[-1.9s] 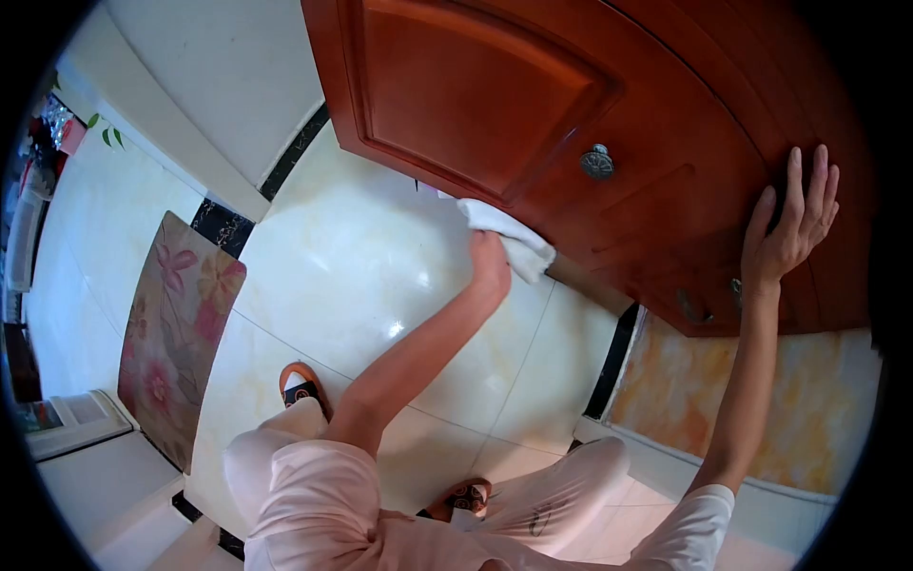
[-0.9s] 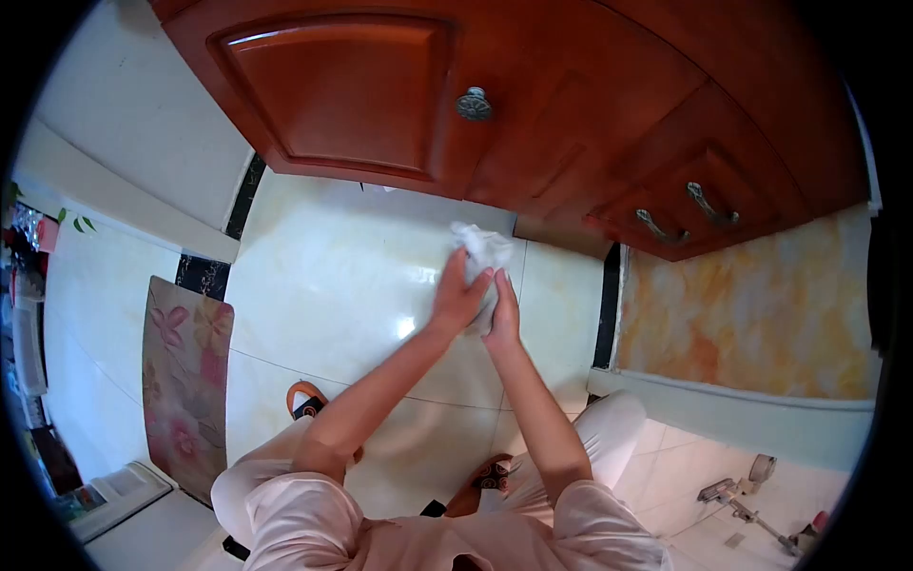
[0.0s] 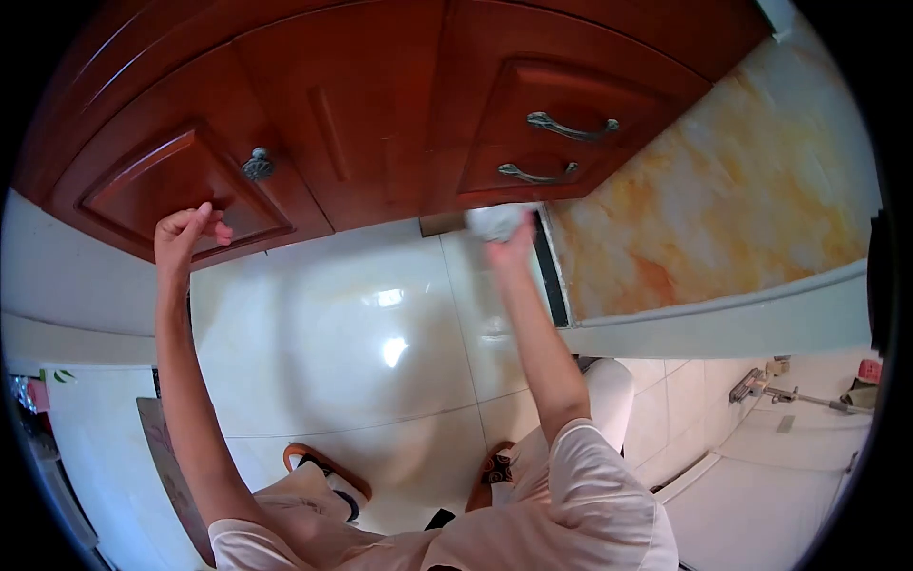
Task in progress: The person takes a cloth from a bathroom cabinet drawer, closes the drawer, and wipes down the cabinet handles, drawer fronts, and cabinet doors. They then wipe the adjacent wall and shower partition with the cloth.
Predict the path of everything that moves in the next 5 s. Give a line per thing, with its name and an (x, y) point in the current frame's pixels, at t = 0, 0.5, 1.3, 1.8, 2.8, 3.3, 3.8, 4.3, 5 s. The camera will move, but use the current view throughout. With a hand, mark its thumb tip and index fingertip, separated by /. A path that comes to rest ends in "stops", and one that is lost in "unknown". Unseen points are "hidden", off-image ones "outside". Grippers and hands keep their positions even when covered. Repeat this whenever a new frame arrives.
white cloth: (496, 221) (558, 213) (437, 225) (460, 223) (307, 265) (432, 233) (181, 286) (524, 224) (603, 181)
right hand: (531, 205)/(511, 192) (584, 209)/(566, 193) (470, 207)/(445, 195) (500, 202)/(477, 187) (321, 246)/(301, 240) (456, 215)/(436, 200) (211, 254)/(197, 255) (550, 212)/(533, 197) (620, 176)/(622, 165)

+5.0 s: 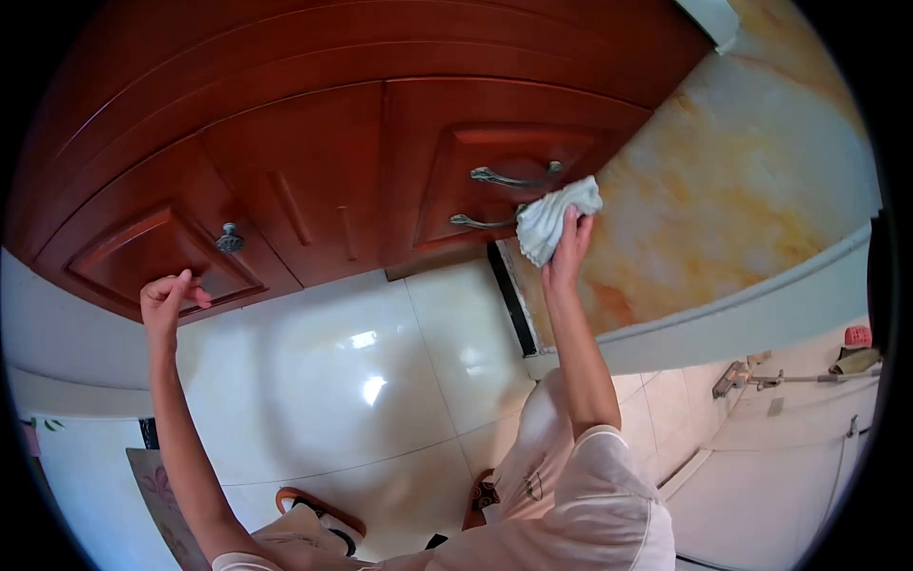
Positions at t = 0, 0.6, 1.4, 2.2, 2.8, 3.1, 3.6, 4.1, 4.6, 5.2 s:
white cloth: (552, 218) (605, 167) (605, 240) (509, 256) (498, 269) (516, 292) (547, 336) (627, 244) (767, 121) (540, 297)
left hand: (187, 271)/(197, 285) (186, 270)/(196, 283) (188, 269)/(198, 282) (188, 267)/(199, 283) (188, 267)/(198, 282) (189, 265)/(198, 282) (190, 267)/(198, 282) (187, 270)/(195, 287) (186, 269)/(194, 285) (232, 337)/(236, 339)
right hand: (568, 212)/(570, 200) (605, 163)/(618, 149) (611, 264)/(607, 251) (512, 268)/(512, 257) (506, 279)/(505, 270) (512, 236)/(507, 224) (559, 339)/(559, 336) (639, 279)/(638, 265) (772, 181)/(769, 148) (560, 300)/(556, 283)

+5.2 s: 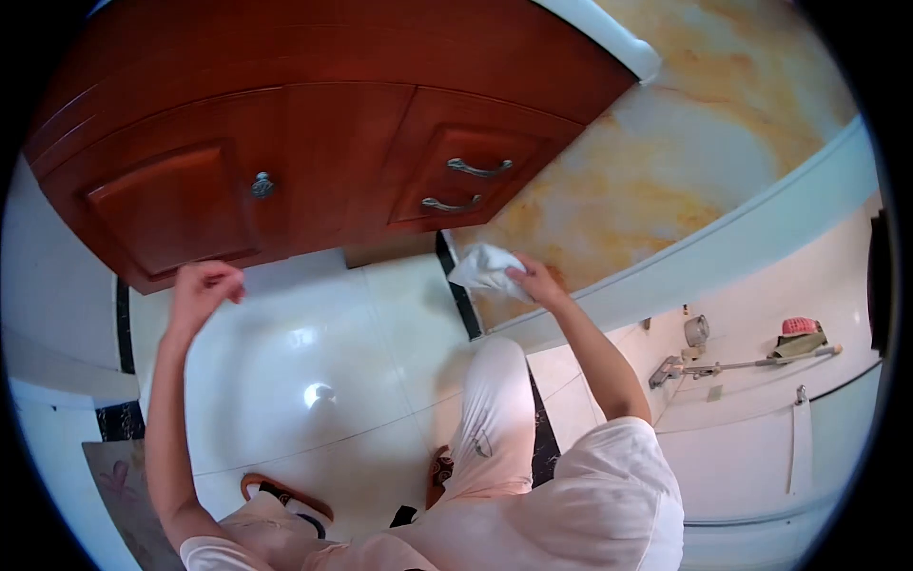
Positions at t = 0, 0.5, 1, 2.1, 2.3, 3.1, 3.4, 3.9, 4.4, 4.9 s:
white cloth: (488, 270) (486, 270) (691, 180) (611, 281) (783, 202) (735, 168) (645, 248) (633, 163) (718, 176) (716, 170)
left hand: (241, 278)/(242, 282) (461, 286)/(464, 267) (683, 223)/(680, 181) (616, 321)/(624, 296) (772, 247)/(794, 219) (736, 214)/(743, 179) (658, 278)/(657, 242) (658, 133)/(652, 100) (727, 170)/(746, 145) (726, 167)/(744, 152)
right hand: (506, 271)/(501, 260) (514, 260)/(499, 257) (737, 281)/(754, 272) (717, 274)/(742, 266) stops

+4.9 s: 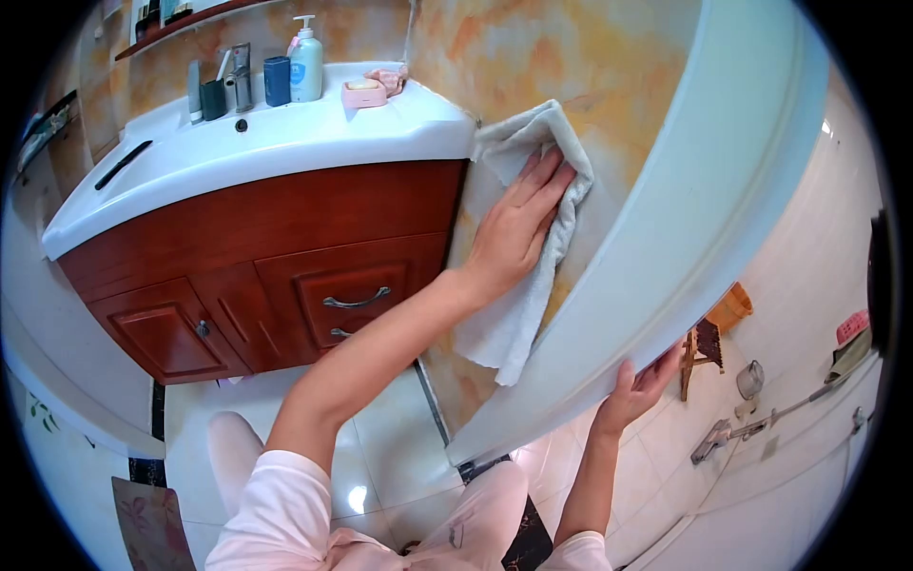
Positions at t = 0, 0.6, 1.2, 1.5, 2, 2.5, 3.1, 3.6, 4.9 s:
white cloth: (525, 228) (531, 279) (551, 247) (609, 176) (480, 278) (504, 247) (476, 321) (412, 346) (472, 279)
left hand: (548, 215)/(569, 175) (537, 298)/(558, 260) (568, 256)/(568, 204) (649, 125)/(649, 74) (494, 257)/(486, 221) (521, 224)/(512, 178) (487, 300)/(478, 270) (387, 332)/(398, 311) (496, 326)/(481, 285)
right hand: (625, 360)/(679, 335) (627, 360)/(677, 336) (626, 360)/(677, 335) (628, 361)/(676, 337) (630, 360)/(676, 336) (631, 360)/(671, 339) (637, 357)/(666, 341) (437, 413)/(461, 377) (545, 383)/(624, 365)

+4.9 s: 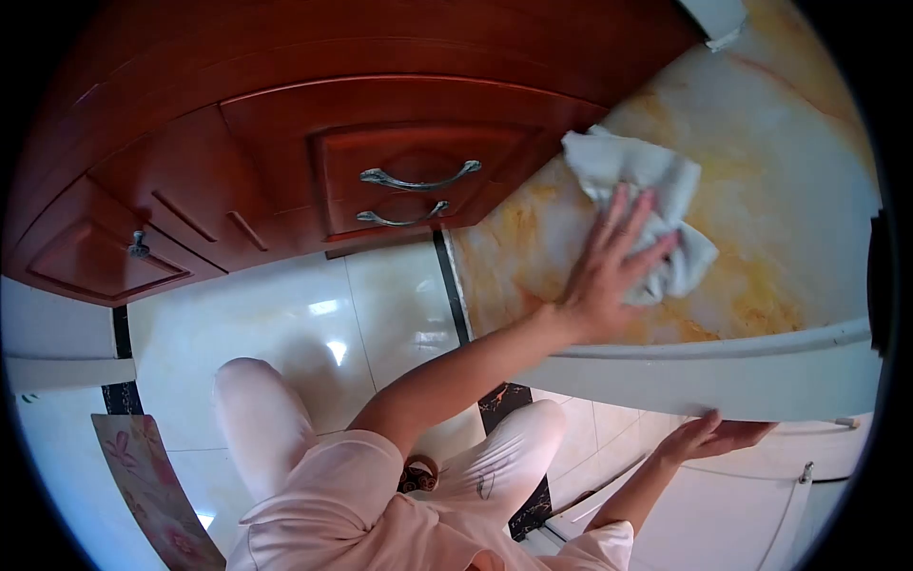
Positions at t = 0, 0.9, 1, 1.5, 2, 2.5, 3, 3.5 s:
white cloth: (642, 207) (571, 196) (537, 215) (503, 258) (525, 263) (525, 259) (555, 205) (695, 194)
left hand: (652, 287)/(667, 231) (571, 230)/(559, 174) (544, 241)/(528, 193) (533, 294)/(511, 257) (546, 313)/(537, 270) (535, 291)/(529, 253) (567, 236)/(554, 198) (687, 232)/(696, 173)
right hand: (723, 421)/(778, 417) (726, 413)/(756, 404) (725, 414)/(758, 406) (726, 420)/(757, 409) (726, 417)/(757, 408) (720, 423)/(746, 418) (753, 398)/(779, 396) (731, 388)/(764, 374)

